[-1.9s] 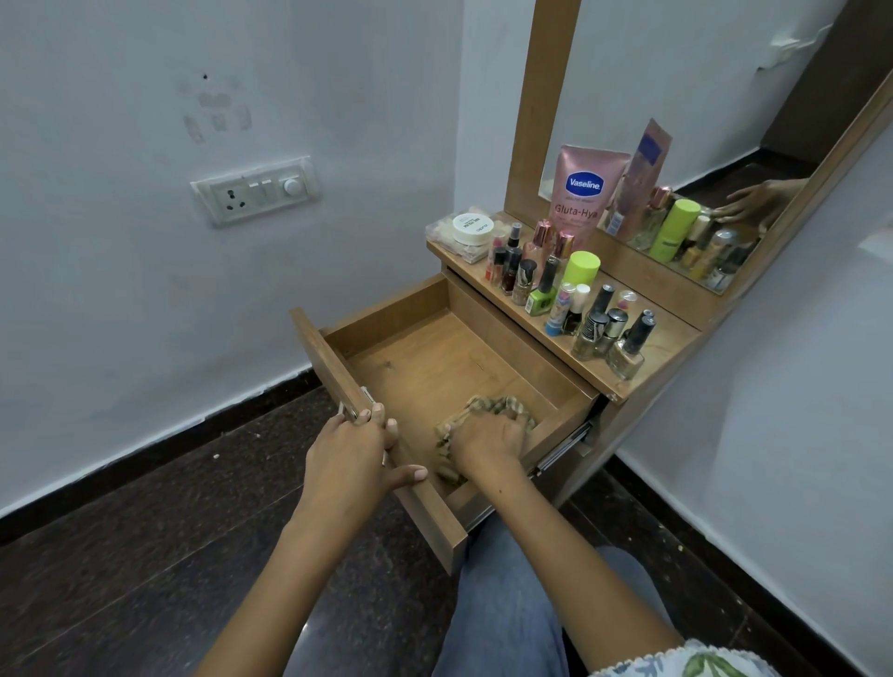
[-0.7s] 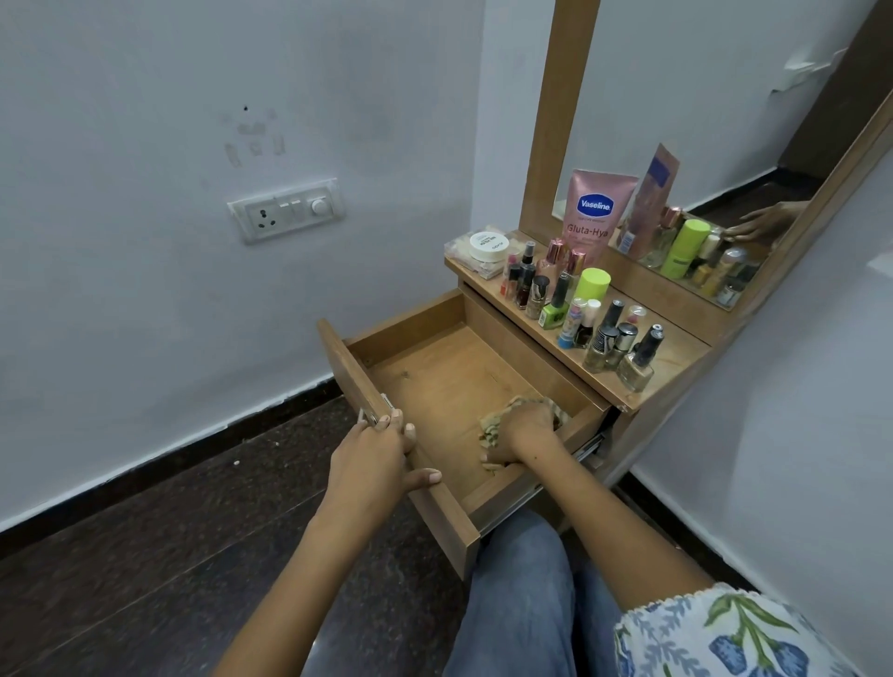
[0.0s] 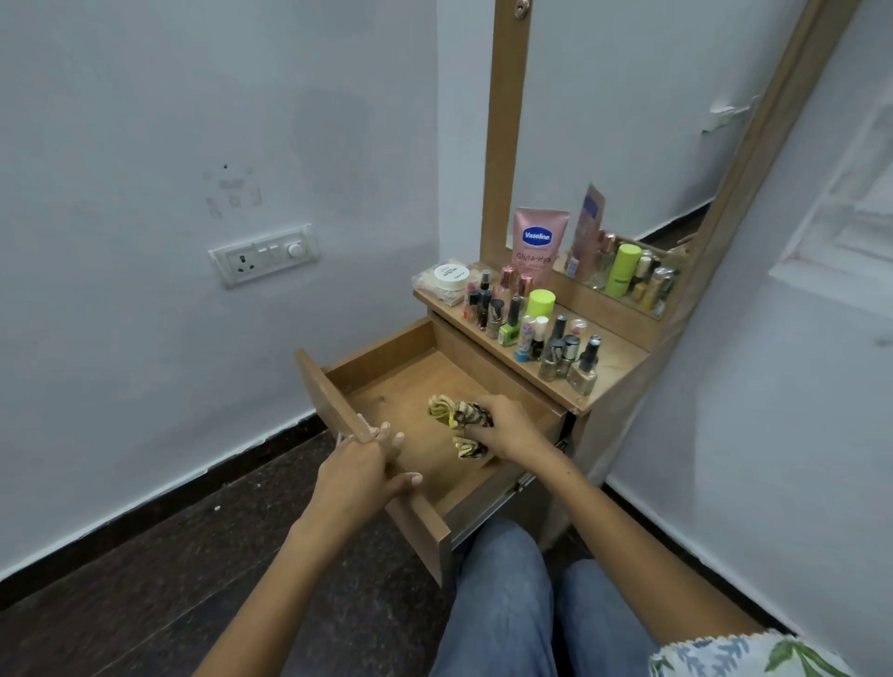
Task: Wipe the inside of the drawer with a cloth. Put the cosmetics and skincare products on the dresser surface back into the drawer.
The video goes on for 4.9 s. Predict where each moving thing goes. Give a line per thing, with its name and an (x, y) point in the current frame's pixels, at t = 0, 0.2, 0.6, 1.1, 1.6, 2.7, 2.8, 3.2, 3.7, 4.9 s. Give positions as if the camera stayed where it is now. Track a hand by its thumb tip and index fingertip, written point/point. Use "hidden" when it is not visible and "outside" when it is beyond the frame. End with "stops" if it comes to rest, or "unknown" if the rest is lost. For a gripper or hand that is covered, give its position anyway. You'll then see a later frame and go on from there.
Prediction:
yellow striped cloth: (462, 423) (531, 418) (661, 320) (614, 348) (615, 341) stops
beige nail polish with tall dark cap: (586, 366) (586, 366) (586, 366) (586, 366) (586, 366) (570, 381) (542, 380) (504, 393) (488, 400) (512, 420)
small pale blue nail polish with black cap: hidden hidden hidden hidden hidden (607, 342) (599, 359) (595, 359) (518, 405) (522, 423)
left hand: (430, 464)/(413, 418) (536, 450)/(527, 387) (631, 408)/(628, 352) (609, 408)/(604, 354) (615, 404)/(604, 353) (574, 389)/(576, 363) (552, 388)/(551, 367) (513, 389)/(517, 373) (494, 402)/(497, 390) (503, 409)/(515, 403)
right hand: (457, 430)/(463, 418) (537, 427)/(529, 400) (671, 330)/(661, 298) (639, 366)/(608, 331) (654, 368)/(615, 333) (576, 371)/(581, 362) (596, 354)/(599, 337) (594, 353)/(608, 344) (523, 395)/(523, 385) (557, 381)/(555, 372)

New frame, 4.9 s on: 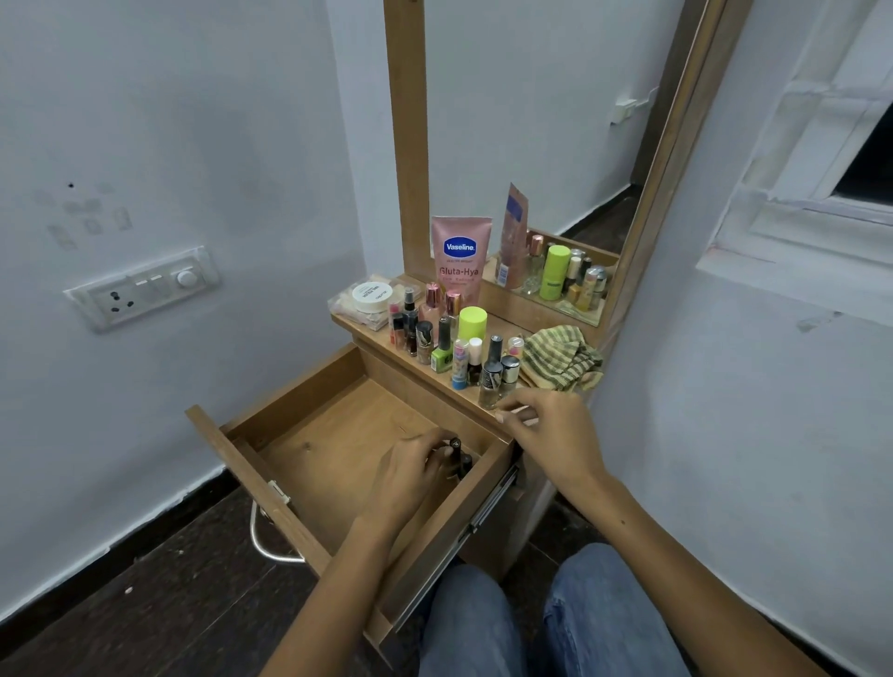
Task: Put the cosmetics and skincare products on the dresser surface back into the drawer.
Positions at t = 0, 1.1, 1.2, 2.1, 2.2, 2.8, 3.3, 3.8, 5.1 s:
glitter nail polish with dark grey cap: (490, 385) (477, 391) (471, 392) (405, 418) (401, 423) (415, 437) (406, 434) (366, 435) (422, 446)
clear nail polish with shiny black cap: (509, 374) (509, 374) (509, 374) (447, 418) (436, 420) (437, 441) (425, 443) (389, 447) (439, 449)
left hand: (444, 446)/(456, 436) (481, 427)/(466, 387) (477, 419)/(464, 384) (411, 428)/(410, 411) (409, 433)/(408, 416) (415, 447)/(417, 427) (403, 444)/(407, 426) (369, 441)/(366, 426) (414, 449)/(421, 430)
right hand: (499, 412)/(495, 401) (475, 395)/(483, 383) (471, 404)/(479, 392) (443, 418)/(451, 403) (428, 422)/(433, 410) (432, 442)/(438, 430) (428, 438)/(421, 431) (394, 448)/(382, 437) (439, 457)/(439, 432)

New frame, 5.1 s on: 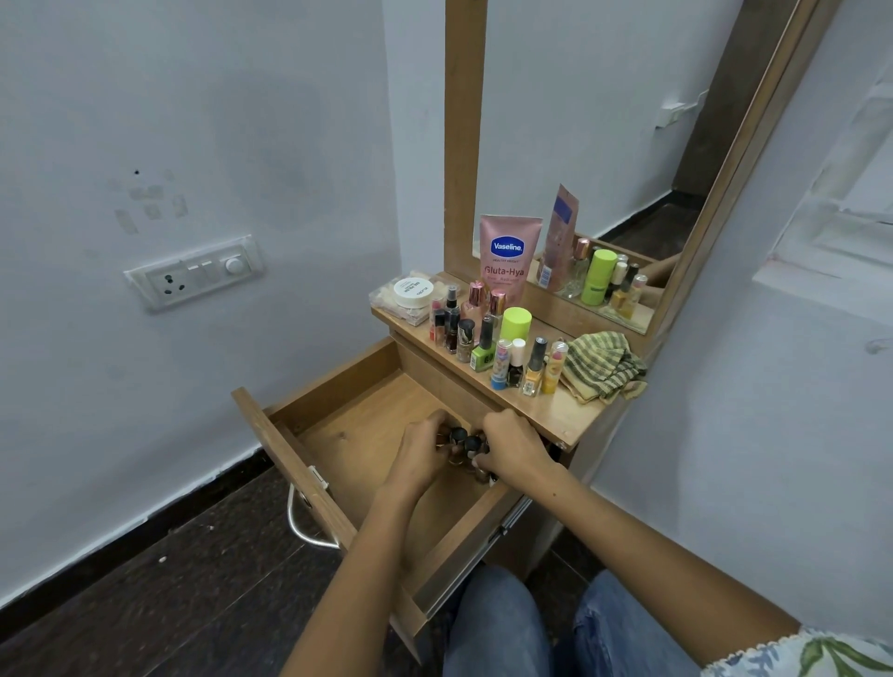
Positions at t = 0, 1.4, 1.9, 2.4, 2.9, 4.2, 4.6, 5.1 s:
yellow nail polish with slim dark cap: (534, 367) (534, 367) (517, 389) (448, 413) (438, 446) (477, 474) (474, 483) (474, 483)
dark nail polish with white cap: (516, 362) (516, 362) (516, 362) (514, 381) (512, 404) (491, 480) stops
green nail polish with black cap: (483, 348) (483, 348) (483, 348) (483, 348) (483, 348) (483, 348) (483, 348) (479, 373)
left hand: (448, 447)/(456, 428) (498, 389)/(491, 356) (521, 412)/(517, 378) (458, 419)/(454, 393) (448, 446)/(445, 424) (476, 477)/(483, 460) (457, 411)/(460, 396) (448, 358)/(446, 320)
right hand: (474, 456)/(474, 432) (538, 377)/(548, 338) (513, 392)/(520, 380) (518, 388)/(517, 350) (517, 398)/(515, 387) (504, 444)/(500, 438) (483, 391)/(475, 374) (483, 336)/(483, 311)

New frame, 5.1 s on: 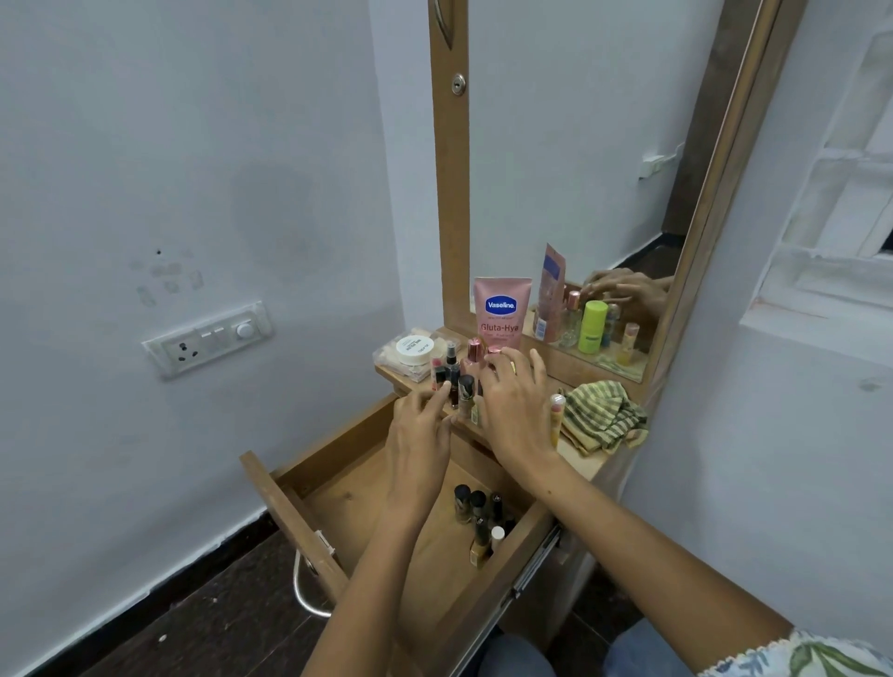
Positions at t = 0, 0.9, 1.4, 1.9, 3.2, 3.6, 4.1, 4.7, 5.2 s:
green nail polish with black cap: (482, 430) (475, 483) (464, 518) (467, 532) stops
brown nail polish with patterned black cap: (466, 395) (429, 417) (430, 505) (449, 516) stops
dark maroon nail polish: (453, 388) (453, 388) (453, 388) (453, 388) (453, 388) (440, 441) (422, 514) (433, 518) (459, 559)
blue lip balm with lilac cap: (503, 418) (503, 418) (503, 418) (503, 418) (503, 418) (502, 420) (488, 439) (466, 555) (471, 562)
left hand: (449, 415)/(446, 377) (436, 426)/(432, 408) (441, 504)/(433, 485) (457, 516)/(455, 499) (440, 397)/(449, 351) (452, 414)/(457, 397) (425, 498)/(421, 489) (441, 503)/(436, 498) (465, 542)/(455, 535)
right hand: (482, 391)/(480, 367) (472, 465)/(475, 454) (451, 501)/(453, 490) (458, 505)/(462, 501) (511, 417)/(510, 406) (505, 423)/(509, 402) (484, 431)/(491, 421) (456, 538)/(467, 530) (457, 551)/(469, 544)

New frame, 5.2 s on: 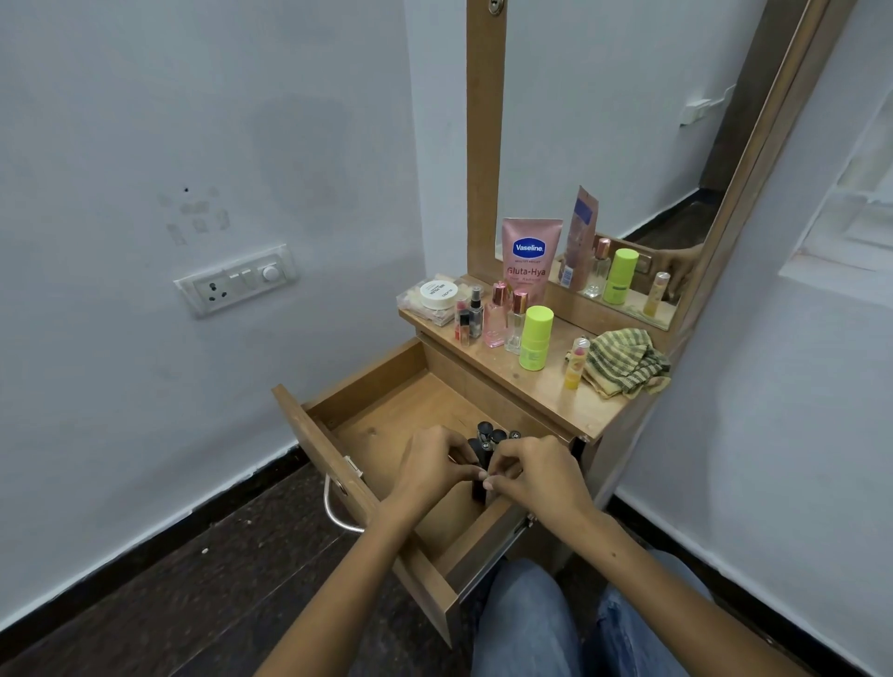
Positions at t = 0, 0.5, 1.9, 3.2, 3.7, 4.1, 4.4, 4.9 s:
blue lip balm with lilac cap: (490, 490) (481, 501) (473, 513) stops
yellow lip balm with pink cap: (575, 364) (575, 364) (575, 364) (417, 409) (427, 422) (424, 430) (426, 434) (433, 445)
small peach bottle with black cap: (463, 327) (463, 327) (463, 327) hidden hidden (459, 435) (455, 491) (459, 515)
left hand: (484, 474)/(475, 467) (478, 478)/(478, 478) (495, 451)/(492, 462) (426, 413)/(424, 395) (433, 425)/(429, 410) (433, 432)/(426, 421) (436, 434)/(426, 426) (445, 451)/(436, 438)
right hand: (477, 480)/(488, 473) (469, 492)/(478, 485) (538, 429)/(537, 419) (463, 346)/(463, 310) (466, 339)/(466, 314) (455, 427)/(460, 418) (449, 481)/(453, 471) (448, 505)/(460, 482)

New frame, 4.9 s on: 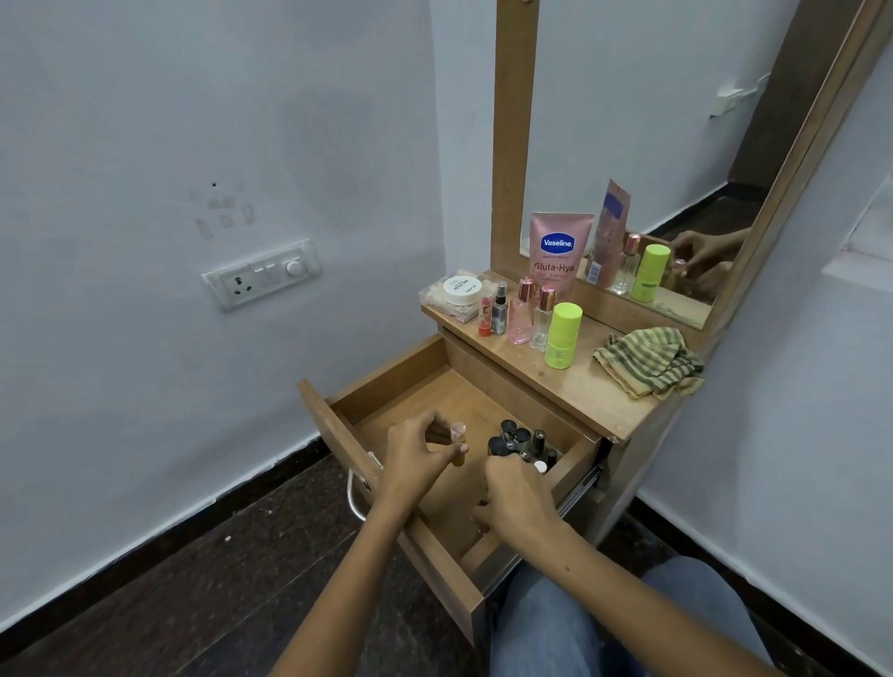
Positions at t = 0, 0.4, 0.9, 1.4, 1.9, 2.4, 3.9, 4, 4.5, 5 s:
yellow lip balm with pink cap: (458, 442) (468, 470) (469, 506) (469, 501) (469, 500) (469, 500) (469, 500) hidden hidden hidden
red lip balm with pink cap: (486, 317) (486, 317) (486, 317) (486, 317) (486, 317) (485, 305) (430, 432) (430, 436) (434, 455) (441, 467)
small grey spray bottle with black nozzle: (500, 311) (500, 311) (500, 311) (500, 311) (500, 311) (500, 311) (454, 465) (454, 472) (455, 492) (457, 494)
left hand: (469, 449)/(460, 435) (473, 478)/(473, 460) (465, 507)/(474, 489) (472, 504)/(486, 476) (472, 331)/(463, 293) (487, 311)/(487, 294) (437, 427)/(429, 416) (435, 432)/(428, 420) (443, 449)/(434, 435) (446, 460)/(441, 444)
right hand: (472, 503)/(484, 481) (504, 467)/(515, 466) (523, 458)/(528, 460) (528, 444)/(533, 445) (504, 346)/(501, 335) (515, 328)/(510, 321) (448, 455)/(450, 433) (450, 465)/(451, 443) (450, 477)/(449, 456) (447, 484)/(459, 462)

